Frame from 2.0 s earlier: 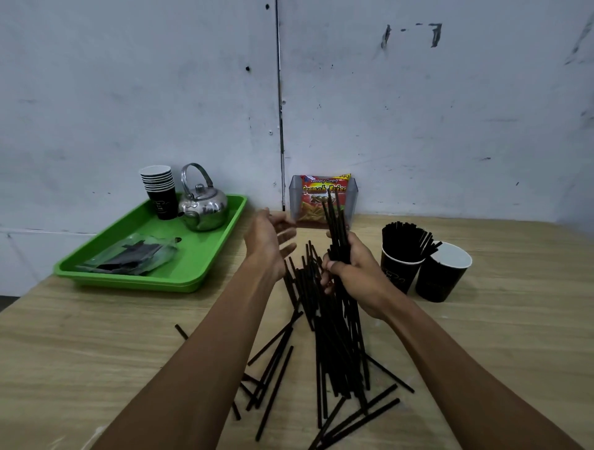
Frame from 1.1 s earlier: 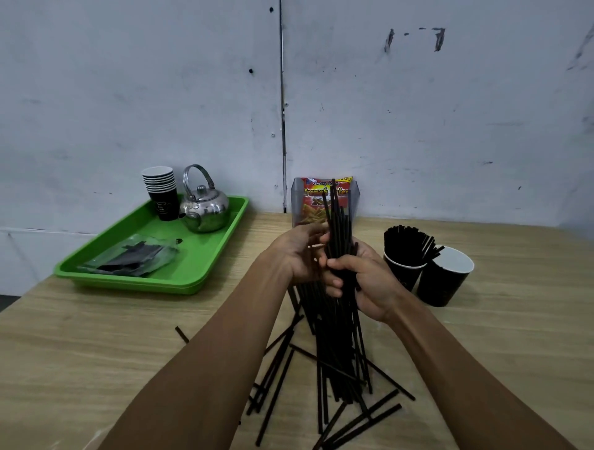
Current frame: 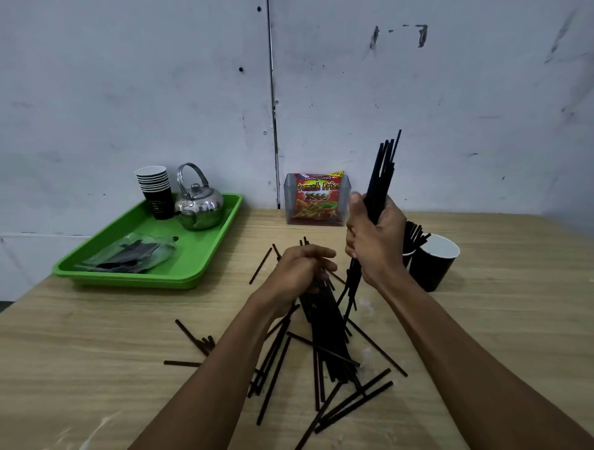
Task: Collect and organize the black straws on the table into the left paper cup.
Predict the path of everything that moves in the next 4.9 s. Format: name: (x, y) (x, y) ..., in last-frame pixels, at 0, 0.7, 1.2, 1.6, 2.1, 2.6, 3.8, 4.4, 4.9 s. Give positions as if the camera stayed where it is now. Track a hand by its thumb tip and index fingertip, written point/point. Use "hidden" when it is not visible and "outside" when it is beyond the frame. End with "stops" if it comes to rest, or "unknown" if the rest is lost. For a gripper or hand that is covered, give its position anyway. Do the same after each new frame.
bundle of black straws: (373, 208) (412, 196) (432, 214) (425, 239) (425, 259) (447, 241) (401, 236) (408, 267) (411, 277)
left hand: (315, 269)/(338, 258) (347, 306)/(352, 303) (318, 305)/(329, 280) (354, 281)/(364, 262) (386, 237)/(396, 232) (390, 302)/(390, 305) (358, 236)/(370, 265) (426, 224)/(405, 207) (413, 191)/(431, 198)
right hand: (353, 192)/(359, 208) (398, 168)/(403, 193) (415, 188)/(425, 208) (401, 225)/(406, 230) (405, 243)/(408, 246) (433, 217)/(430, 229) (377, 221)/(381, 239) (386, 264)/(382, 262) (379, 279)/(383, 280)

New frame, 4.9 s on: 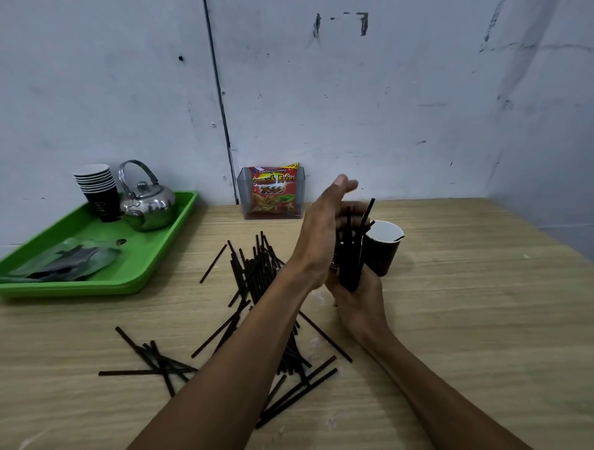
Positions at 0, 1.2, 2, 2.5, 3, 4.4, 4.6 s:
bundle of black straws: (350, 264) (351, 270) (355, 265) (356, 270) (351, 269) (383, 224) (382, 229)
left hand: (342, 178)/(365, 185) (348, 238)/(366, 219) (378, 225)/(377, 207) (358, 220)/(374, 229) (341, 214)/(357, 225) (327, 191)/(346, 207) (328, 193)/(345, 208)
right hand: (323, 268)/(329, 269) (329, 269)/(328, 266) (334, 250)/(333, 241) (327, 266)/(328, 265) (326, 264)/(329, 279) (365, 175)/(376, 183) (378, 157)/(379, 170)

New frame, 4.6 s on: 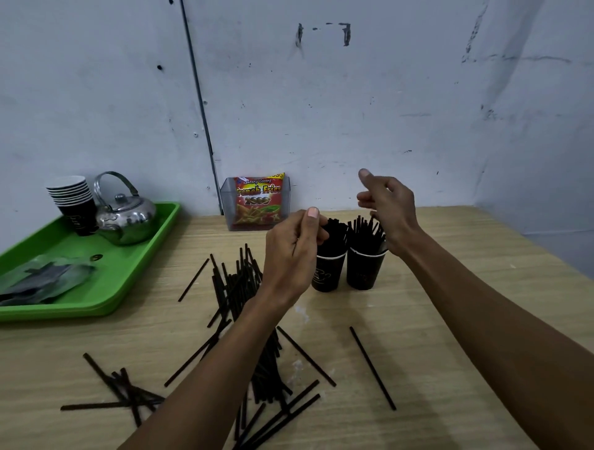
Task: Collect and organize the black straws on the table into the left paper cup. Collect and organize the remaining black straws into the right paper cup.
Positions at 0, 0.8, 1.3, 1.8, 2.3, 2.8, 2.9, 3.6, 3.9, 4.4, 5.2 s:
bundle of black straws: (247, 289) (247, 289) (247, 289) (261, 327) (268, 319) (271, 322) (273, 322) (282, 321) (287, 315) (295, 309) (292, 265)
single black straw: (372, 368) (373, 376) (344, 357) hidden hidden hidden hidden hidden hidden hidden hidden
left hand: (308, 208)/(327, 224) (295, 244)/(309, 254) (219, 268)/(229, 269) (179, 278)/(184, 272) (185, 280)/(189, 274) (196, 279)/(202, 271) (198, 278)/(202, 272) (200, 278)/(205, 270) (206, 275)/(211, 269) (216, 271)/(222, 266) (223, 228)/(240, 238)
right hand: (361, 170)/(362, 183) (350, 338)/(365, 335) (345, 322)/(348, 327) (209, 347)/(269, 289) (237, 332)/(257, 304) (241, 305)/(263, 299) (238, 314)/(265, 298) (271, 320)/(269, 296) (277, 315)/(278, 285) (284, 303)/(284, 280) (272, 256)/(263, 241)

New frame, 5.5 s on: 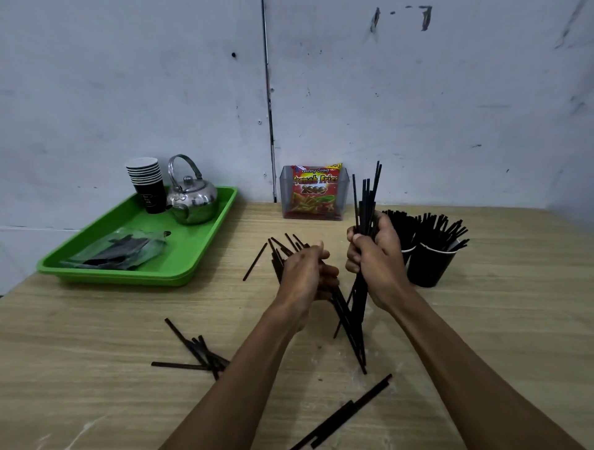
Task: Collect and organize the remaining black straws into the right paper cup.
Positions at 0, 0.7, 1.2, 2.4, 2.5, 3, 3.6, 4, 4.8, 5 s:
bundle of black straws: (365, 241) (399, 231) (440, 244) (426, 275) (431, 272) (428, 284) (436, 286) (428, 284) (439, 281) (484, 235)
left hand: (319, 242)/(333, 255) (333, 242)/(347, 253) (363, 229)/(378, 238) (412, 213)/(437, 222) (413, 206)/(434, 210) (398, 202)/(419, 210) (460, 232)/(458, 243) (431, 217)/(441, 222) (405, 210)/(419, 225) (397, 201)/(416, 217)
right hand: (355, 237)/(353, 216) (385, 215)/(387, 208) (409, 223)/(419, 230) (396, 267)/(393, 259) (398, 263)/(397, 256) (393, 271)/(392, 276) (405, 273)/(399, 285) (400, 269)/(400, 276) (412, 261)/(403, 277) (452, 206)/(452, 239)

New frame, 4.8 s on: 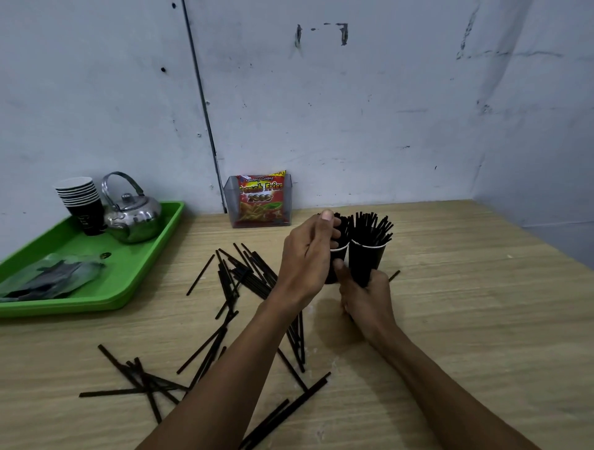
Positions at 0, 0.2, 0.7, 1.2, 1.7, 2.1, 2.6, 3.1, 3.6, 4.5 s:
bundle of black straws: (361, 274) (388, 229) (387, 184) (367, 235) stops
single black straw: (392, 277) (392, 277) (392, 277) (392, 277) (392, 277) (392, 277) (392, 277) (374, 294) (281, 338) hidden
left hand: (323, 212)/(342, 224) (316, 204)/(337, 217) (303, 196)/(326, 209) (308, 200)/(328, 214) (315, 199)/(336, 213) (311, 197)/(333, 211) (304, 208)/(325, 222) (278, 236)/(295, 247) (294, 294)/(306, 292) (154, 327)/(118, 334)
right hand: (338, 258)/(334, 274) (366, 205)/(369, 234) (371, 158)/(376, 180) (363, 167)/(368, 186) (346, 182)/(347, 185) (341, 208)/(346, 203) (419, 255)/(401, 249) (393, 288)/(389, 291) (308, 309)/(308, 298) (231, 368)/(238, 304)

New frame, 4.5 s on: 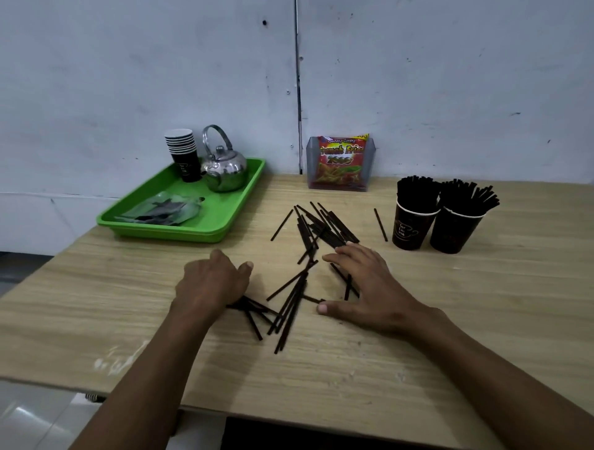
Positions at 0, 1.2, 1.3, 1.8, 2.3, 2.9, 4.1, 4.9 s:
small bunch of black straws: (325, 232) (329, 247) (331, 246) (330, 244) (329, 242) (332, 242) (338, 241) (329, 227)
left hand: (249, 260)/(219, 262) (310, 250)/(321, 252) (312, 248)/(320, 246) (299, 221)/(297, 217) (320, 221)/(320, 221) (319, 224)/(320, 228) (342, 216)/(333, 208) (339, 219)/(328, 208)
right hand: (318, 303)/(322, 252) (354, 248)/(353, 231) (354, 244)/(355, 228) (345, 217)/(354, 208) (335, 223)/(335, 214) (358, 237)/(352, 226) (366, 245)/(362, 223) (369, 241)/(367, 221)

